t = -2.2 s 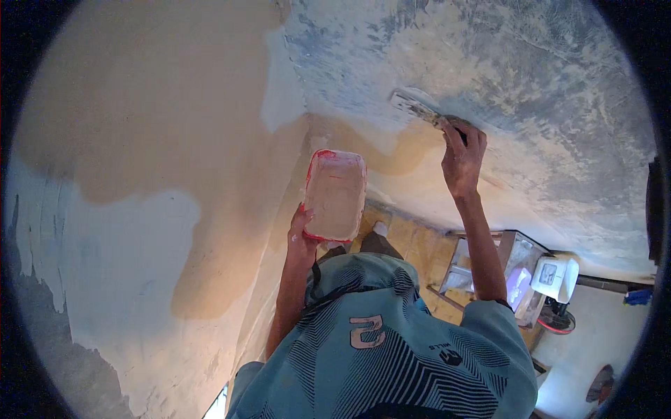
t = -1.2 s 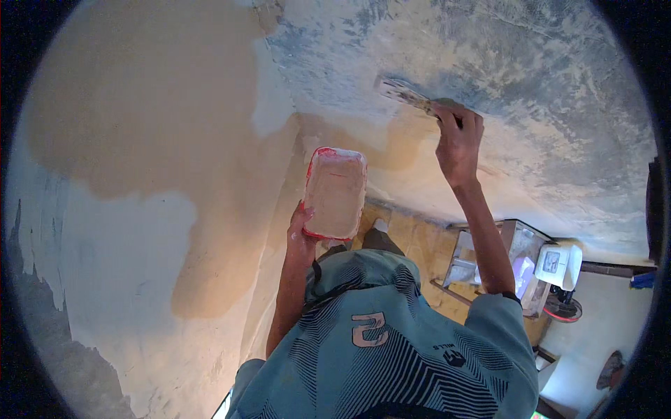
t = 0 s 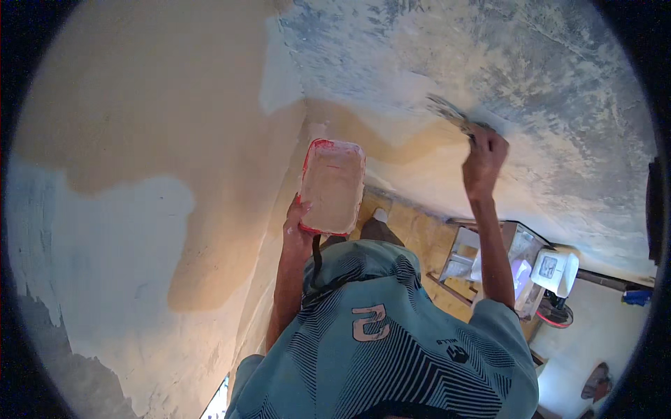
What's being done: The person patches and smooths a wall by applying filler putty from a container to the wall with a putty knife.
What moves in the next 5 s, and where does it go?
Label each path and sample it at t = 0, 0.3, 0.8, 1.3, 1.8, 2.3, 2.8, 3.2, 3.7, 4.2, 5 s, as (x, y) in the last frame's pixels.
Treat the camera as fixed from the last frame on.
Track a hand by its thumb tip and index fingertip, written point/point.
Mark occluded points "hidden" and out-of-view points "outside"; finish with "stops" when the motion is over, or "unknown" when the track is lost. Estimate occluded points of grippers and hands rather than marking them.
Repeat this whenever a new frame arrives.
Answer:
red rectangular putty container: (331, 186) (333, 184) (334, 190) (333, 193) (331, 192) (340, 186) (345, 186) (357, 200) (360, 216) (369, 194) (322, 193)
putty knife with green-black handle: (458, 118) (446, 110) (465, 118) (477, 124) (465, 120) (387, 180) (437, 185) (379, 183) (367, 207) (356, 199) (361, 184)
left hand: (306, 204)/(310, 188) (307, 200)/(311, 185) (308, 206)/(312, 189) (306, 208)/(311, 191) (304, 209)/(311, 192) (311, 199)/(317, 183) (321, 201)/(322, 181) (337, 199)/(341, 187) (343, 199)/(345, 195) (349, 192)/(347, 174) (299, 195)/(308, 190)
right hand: (473, 141)/(471, 129) (467, 136)/(463, 123) (484, 143)/(482, 130) (495, 151)/(493, 136) (486, 147)/(482, 131) (420, 194)/(411, 169) (467, 192)/(455, 181) (387, 174)/(385, 164) (354, 218)/(351, 202) (351, 189)/(348, 177) (369, 160)/(366, 161)

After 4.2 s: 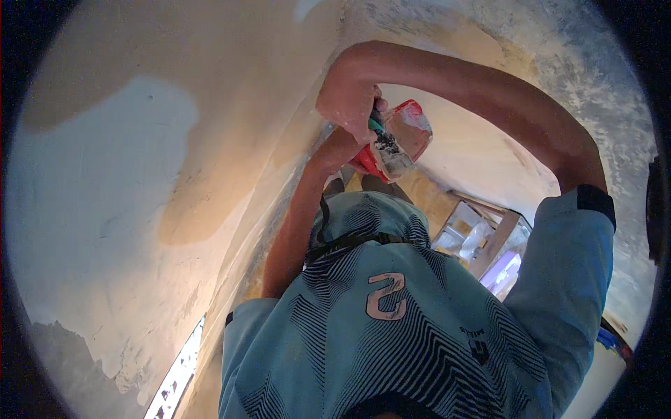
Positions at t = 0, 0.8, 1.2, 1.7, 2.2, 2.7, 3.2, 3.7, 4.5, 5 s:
red rectangular putty container: (396, 141) (344, 129) (350, 129) (347, 122) (337, 133) (336, 133) (335, 128) (341, 126) (338, 128) (345, 129)
putty knife with green-black handle: (386, 142) (397, 127) (451, 116) (446, 97) (454, 80) (474, 63) (474, 62) (465, 62) (506, 108) (499, 91)
left hand: (376, 133)/(375, 114) (319, 125)/(327, 122) (322, 129)/(333, 124) (318, 126)/(328, 117) (310, 139)/(319, 130) (309, 139)/(322, 131) (307, 133)/(318, 127) (312, 131)/(322, 124) (311, 134)/(320, 126) (317, 133)/(325, 124)
right hand: (383, 130)/(382, 116) (415, 102)/(406, 104) (490, 129)/(465, 121) (453, 136)/(440, 111) (452, 107)/(460, 93) (485, 94)/(484, 85) (489, 92)/(485, 80) (482, 98)/(479, 83) (515, 135)/(516, 127) (510, 119)/(509, 110)

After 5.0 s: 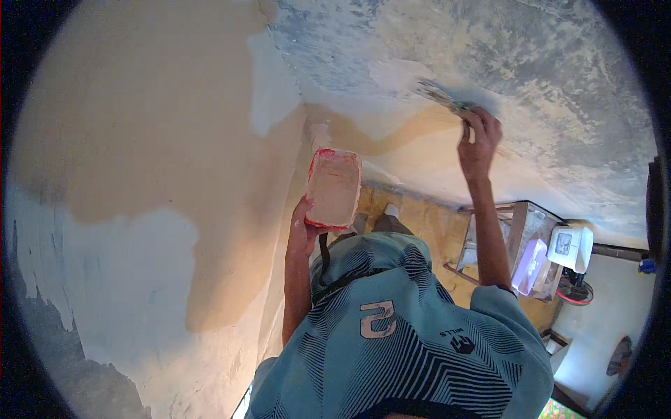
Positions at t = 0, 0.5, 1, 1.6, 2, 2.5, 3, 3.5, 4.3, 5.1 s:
red rectangular putty container: (332, 189) (339, 187) (352, 186) (367, 183) (369, 192) (359, 189) (327, 191) (325, 189) (331, 188) (333, 190)
putty knife with green-black handle: (448, 102) (442, 98) (398, 171) (431, 187) (446, 204) (438, 187) (411, 99) (419, 99) (423, 94) (461, 116)
left hand: (309, 200)/(316, 189) (314, 196)/(319, 188) (331, 197)/(334, 189) (346, 196)/(349, 186) (349, 206)/(347, 195) (340, 204)/(345, 190) (307, 207)/(314, 190) (303, 203)/(310, 187) (310, 202)/(319, 188) (312, 204)/(319, 190)
right hand: (468, 122)/(463, 114) (462, 119)/(456, 109) (421, 189)/(419, 176) (457, 201)/(451, 190) (469, 204)/(458, 205) (459, 207)/(453, 190) (432, 123)/(422, 110) (444, 126)/(433, 108) (448, 123)/(437, 105) (479, 140)/(472, 126)

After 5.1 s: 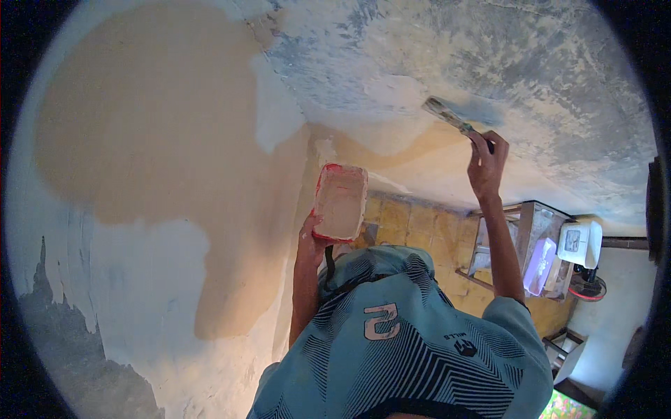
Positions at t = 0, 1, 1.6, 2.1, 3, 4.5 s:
putty knife with green-black handle: (458, 124) (410, 105) (439, 118) (463, 128) (471, 135) (438, 108)
right hand: (477, 146)/(469, 133) (438, 130)/(425, 113) (460, 142)/(454, 128) (480, 149)/(478, 138) (484, 155)/(486, 144) (462, 131)/(459, 122)

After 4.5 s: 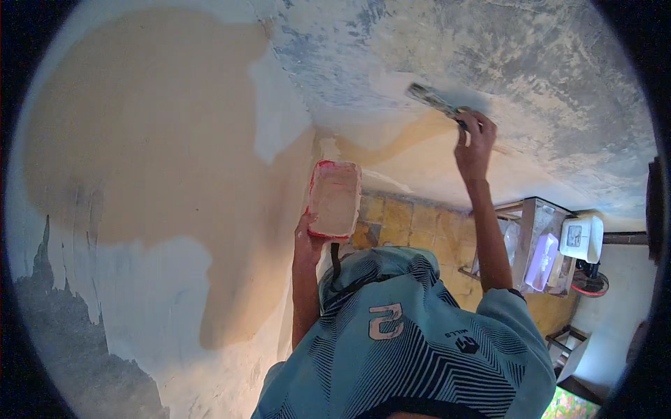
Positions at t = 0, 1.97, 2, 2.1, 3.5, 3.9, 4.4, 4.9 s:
red rectangular putty container: (333, 200) (340, 199) (340, 199) (339, 199) (343, 200) (351, 200) (350, 203) (382, 198)
putty knife with green-black handle: (440, 105) (480, 119) (484, 122) (478, 123) (481, 128) (454, 107) (478, 117) (452, 197)
left hand: (315, 216)/(323, 198) (320, 215)/(327, 198) (320, 216)/(326, 199) (319, 216)/(326, 198) (323, 216)/(329, 200) (329, 214)/(336, 199) (330, 220)/(336, 203) (365, 215)/(363, 196)
right hand: (464, 127)/(461, 117) (488, 139)/(492, 128) (493, 143)/(497, 132) (494, 146)/(498, 136) (495, 149)/(498, 138) (476, 130)/(472, 115) (496, 141)/(491, 122) (483, 206)/(470, 203)

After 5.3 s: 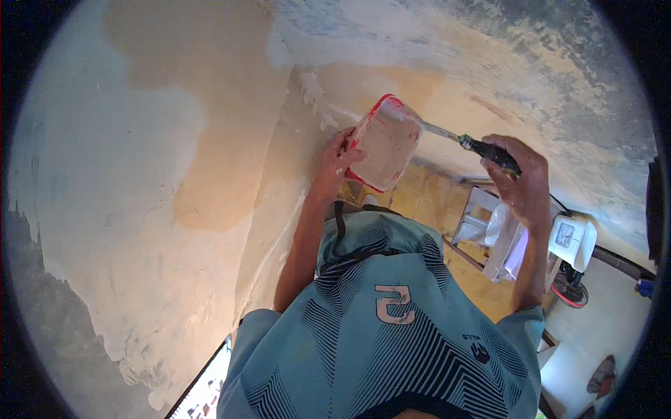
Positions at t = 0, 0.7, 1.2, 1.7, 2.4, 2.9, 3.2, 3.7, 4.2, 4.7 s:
red rectangular putty container: (383, 144) (393, 186) (405, 175) (403, 166) (347, 148) (331, 151) (320, 145) (310, 146) (311, 133) (304, 135)
putty knife with green-black handle: (463, 141) (429, 162) (406, 175) (395, 168) (422, 117) (405, 89) (391, 66) (392, 52) (383, 50) (410, 64)
left hand: (363, 153)/(358, 131) (376, 156)/(377, 157) (392, 164)/(386, 153) (383, 161)/(378, 158) (320, 149)/(333, 146) (307, 156)/(316, 151) (295, 152)/(306, 146) (284, 152)/(295, 148) (287, 140)/(298, 134) (280, 143)/(291, 137)
right hand: (488, 164)/(488, 141) (385, 162)/(383, 161) (391, 169)/(375, 154) (394, 151)/(386, 144) (461, 98)/(445, 109) (416, 126)/(414, 106) (407, 92)/(408, 81) (413, 75)/(406, 67) (409, 76)/(402, 65) (432, 88)/(426, 78)

